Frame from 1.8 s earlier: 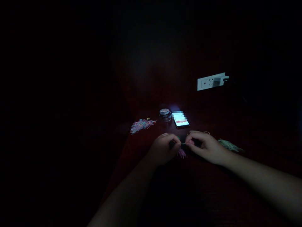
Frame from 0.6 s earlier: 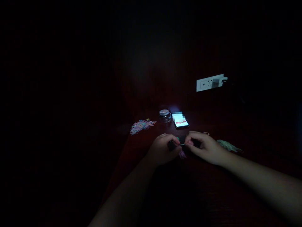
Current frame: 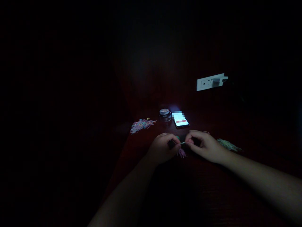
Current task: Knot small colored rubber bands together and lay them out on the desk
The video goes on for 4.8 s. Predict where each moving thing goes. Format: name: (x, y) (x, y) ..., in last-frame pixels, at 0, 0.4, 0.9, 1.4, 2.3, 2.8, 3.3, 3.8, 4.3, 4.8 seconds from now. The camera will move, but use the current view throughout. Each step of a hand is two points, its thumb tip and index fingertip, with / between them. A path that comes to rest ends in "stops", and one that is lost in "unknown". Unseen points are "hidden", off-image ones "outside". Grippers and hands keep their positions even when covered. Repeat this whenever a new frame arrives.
light green rubber band: (183, 143) (183, 143) (183, 143) (183, 143) (228, 139) hidden hidden hidden hidden hidden
left hand: (180, 145)/(180, 145) (179, 146)/(179, 144) (180, 146)/(179, 145) (180, 145)/(180, 145) (173, 143)/(173, 143) (162, 137)/(160, 137) (146, 136)/(144, 134) (147, 135)/(146, 131) (152, 133)/(149, 128) (148, 132)/(150, 131)
right hand: (187, 143)/(187, 146) (187, 144)/(188, 146) (187, 144)/(188, 146) (187, 143)/(188, 146) (228, 137)/(229, 139) (233, 143)/(232, 143) (224, 132)/(219, 133) (221, 131)/(218, 132) (219, 130)/(217, 131) (222, 125)/(220, 126)

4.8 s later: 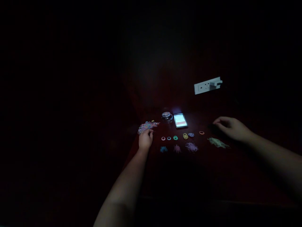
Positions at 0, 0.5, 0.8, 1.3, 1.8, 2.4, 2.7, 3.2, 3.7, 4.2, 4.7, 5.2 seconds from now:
left hand: (151, 133)/(153, 132) (175, 130)/(174, 128) (178, 133)/(178, 129) (179, 135)/(179, 131) (179, 135)/(179, 131) (180, 137)/(180, 131) stops
right hand: (215, 125)/(215, 126) (182, 133)/(180, 129) (183, 134)/(182, 134) (184, 134)/(183, 135) (184, 136)/(184, 137) (185, 137)/(185, 138) (185, 137)/(184, 138) (184, 137)/(184, 138) (186, 137)/(186, 138) (183, 136)/(184, 137) (184, 136)/(185, 137) (184, 134)/(185, 136)

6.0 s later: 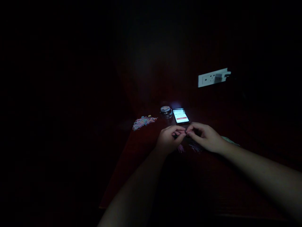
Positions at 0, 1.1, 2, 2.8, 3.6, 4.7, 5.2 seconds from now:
purple rubber band: (185, 132) (185, 133) (185, 134) (183, 134) (182, 139) hidden hidden
left hand: (185, 134)/(186, 130) (186, 136)/(184, 133) (183, 134)/(183, 134) (180, 135)/(180, 136) (174, 131)/(174, 131) (157, 132)/(155, 129) (161, 128)/(157, 124)
right hand: (187, 133)/(187, 135) (187, 134)/(185, 135) (187, 134)/(185, 135) (187, 135)/(186, 136) (186, 138)/(184, 140) (188, 138)/(180, 139) (186, 141)/(179, 144)

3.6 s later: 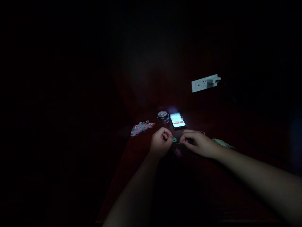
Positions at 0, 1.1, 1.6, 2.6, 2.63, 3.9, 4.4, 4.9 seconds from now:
left hand: (171, 136)/(171, 136) (155, 138)/(153, 135) (158, 134)/(155, 129) (159, 130)/(153, 126) (159, 130)/(153, 126) (157, 129)/(149, 127) (157, 129)/(152, 127) (151, 130)/(152, 128)
right hand: (183, 142)/(181, 144) (185, 142)/(178, 144) (183, 146)/(176, 149) (185, 143)/(178, 145) stops

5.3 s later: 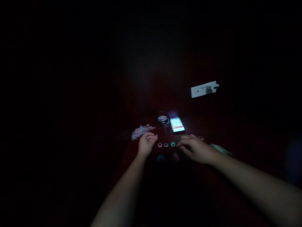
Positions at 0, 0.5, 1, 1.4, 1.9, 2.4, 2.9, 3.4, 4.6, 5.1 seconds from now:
pale pink rubber band: (157, 136) (178, 145) (177, 145) (177, 145) (177, 145) (177, 145) (177, 146) (178, 146) (178, 147) (178, 149)
left hand: (157, 137)/(154, 136) (176, 148)/(174, 146) (175, 146)/(173, 144) (174, 146)/(174, 144) (174, 145)/(174, 143) (173, 146)/(175, 143) (174, 146)/(175, 143) (174, 147)/(174, 143) (174, 148)/(176, 145) (174, 151)/(177, 148)

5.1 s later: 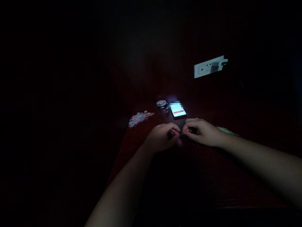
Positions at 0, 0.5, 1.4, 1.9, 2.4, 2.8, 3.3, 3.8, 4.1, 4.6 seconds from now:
left hand: (177, 136)/(180, 132) (176, 139)/(177, 136) (176, 140)/(178, 136) (174, 142)/(177, 138) (177, 142)/(178, 142) (164, 129)/(164, 128) (151, 123)/(144, 122) (150, 122)/(144, 122) (150, 124)/(146, 122) (149, 126)/(149, 124)
right hand: (184, 133)/(185, 136) (184, 134)/(183, 136) (185, 141)/(182, 143) (188, 145)/(185, 147) (187, 145)/(184, 147) (186, 142)/(183, 145) (185, 139)/(183, 142) (184, 137)/(182, 140) stops

